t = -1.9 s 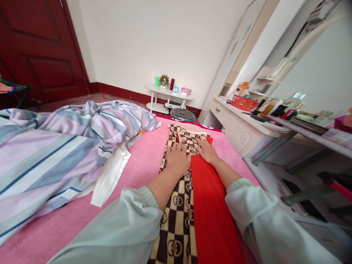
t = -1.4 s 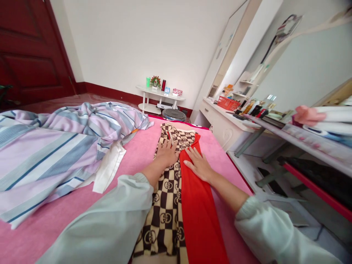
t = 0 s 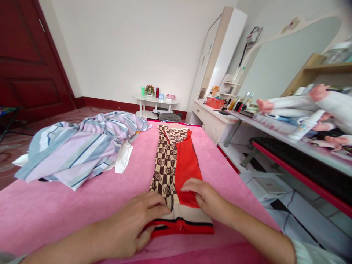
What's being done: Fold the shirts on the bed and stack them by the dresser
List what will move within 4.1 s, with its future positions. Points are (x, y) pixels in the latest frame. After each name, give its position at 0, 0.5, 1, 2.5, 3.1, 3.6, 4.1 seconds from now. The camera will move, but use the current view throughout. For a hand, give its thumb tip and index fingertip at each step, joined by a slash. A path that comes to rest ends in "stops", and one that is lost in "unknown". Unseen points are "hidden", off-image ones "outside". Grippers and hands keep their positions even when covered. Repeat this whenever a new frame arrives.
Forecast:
left hand: (151, 227)/(173, 219) (156, 213)/(170, 214) unknown
right hand: (197, 196)/(180, 194) (201, 216)/(186, 203) (211, 227)/(189, 220) (190, 132)/(189, 132) (184, 136)/(184, 134) (170, 131)/(167, 131) (161, 129)/(161, 132)

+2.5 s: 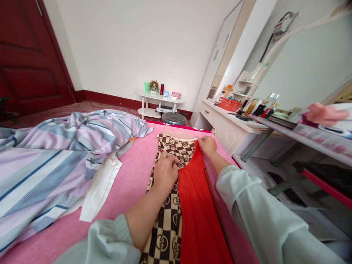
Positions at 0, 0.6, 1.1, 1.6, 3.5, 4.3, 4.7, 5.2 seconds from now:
red and brown checkered shirt: (181, 194) (182, 196) (183, 196) (180, 192) outside (185, 173) (180, 170) (179, 171)
left hand: (173, 164)/(179, 163) (177, 167)/(179, 156) (177, 167)/(178, 157) (173, 164)/(176, 158) outside (182, 162)/(180, 150) (185, 176)/(182, 161) (164, 184)/(166, 168)
right hand: (202, 141)/(200, 141) (194, 148)/(193, 143) (176, 140)/(171, 139) (163, 136)/(163, 140) unknown

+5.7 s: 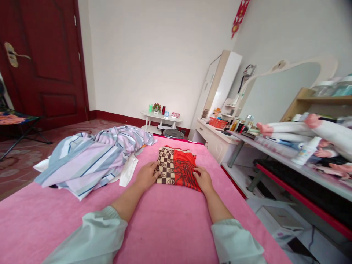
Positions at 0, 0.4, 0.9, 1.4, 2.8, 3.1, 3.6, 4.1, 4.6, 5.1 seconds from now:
red and brown checkered shirt: (177, 167) (178, 168) (175, 167) (175, 167) (175, 167) (174, 167) (178, 157) (161, 142) (176, 164) (176, 166)
left hand: (160, 171)/(161, 163) (160, 169)/(150, 174) (153, 170)/(151, 172) (154, 168)/(151, 169) (164, 173)/(163, 165) (167, 177)/(167, 173) (165, 177)/(168, 175) (157, 151)/(157, 150) (176, 175)/(178, 171) (155, 166)/(151, 163)
right hand: (194, 171)/(193, 168) (195, 171)/(199, 177) (195, 174)/(196, 177) (195, 174)/(196, 177) (182, 169)/(179, 167) (163, 156)/(166, 157) (164, 153)/(164, 152) (165, 133)/(166, 132) (198, 156)/(201, 155) (193, 174)/(198, 169)

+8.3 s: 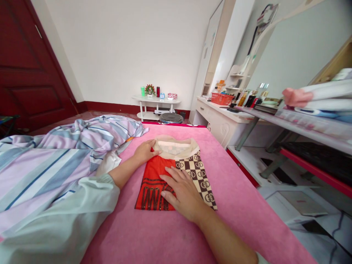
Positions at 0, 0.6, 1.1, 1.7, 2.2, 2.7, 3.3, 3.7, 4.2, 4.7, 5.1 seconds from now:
red and brown checkered shirt: (176, 169) (175, 169) (175, 176) (175, 176) (175, 176) (175, 175) (175, 171) (174, 174) (173, 174) (176, 171) (174, 162)
left hand: (161, 151)/(158, 141) (163, 153)/(157, 142) (164, 157)/(157, 141) (164, 157)/(156, 137) (164, 157)/(166, 147) (164, 157)/(163, 147) (153, 169)/(148, 156) (149, 172)/(145, 170) (147, 175)/(146, 176) (170, 194)/(181, 186) (172, 210)/(184, 202)

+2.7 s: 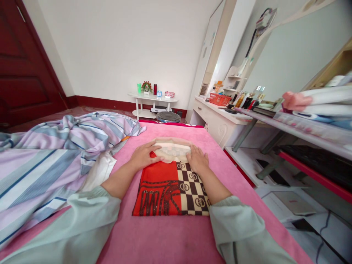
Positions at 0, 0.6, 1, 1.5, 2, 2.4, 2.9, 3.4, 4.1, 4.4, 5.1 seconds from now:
red and brown checkered shirt: (174, 177) (174, 174) (174, 176) (172, 177) (176, 174) (175, 165) (173, 174) (178, 198) (198, 120) (198, 135) (196, 141)
left hand: (162, 158)/(162, 147) (151, 171)/(146, 157) (147, 174)/(142, 172) (145, 178)/(144, 179) (170, 199)/(182, 190) (174, 217)/(186, 208) (169, 199)/(175, 184) (150, 225)/(161, 220) (187, 95)/(188, 96) (187, 141)/(190, 141) (185, 151)/(187, 149)
right hand: (189, 153)/(191, 145) (196, 170)/(205, 164) (198, 172)/(202, 169) (199, 172)/(198, 170) (177, 171)/(177, 170) (153, 171)/(164, 163) (186, 188)/(185, 163) (215, 219)/(202, 185) (225, 102)/(222, 95) (217, 144)/(215, 137) (216, 148)/(213, 147)

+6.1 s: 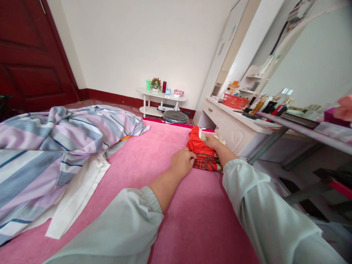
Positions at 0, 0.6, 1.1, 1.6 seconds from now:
red and brown checkered shirt: (205, 150) (203, 138) (206, 140) (209, 142)
left hand: (193, 160)/(196, 159) (195, 160)/(194, 151) (194, 154)/(194, 148) (203, 159)/(202, 150)
right hand: (203, 142)/(200, 139) (206, 139)/(207, 132) (222, 157)/(221, 149) (230, 153)/(226, 146)

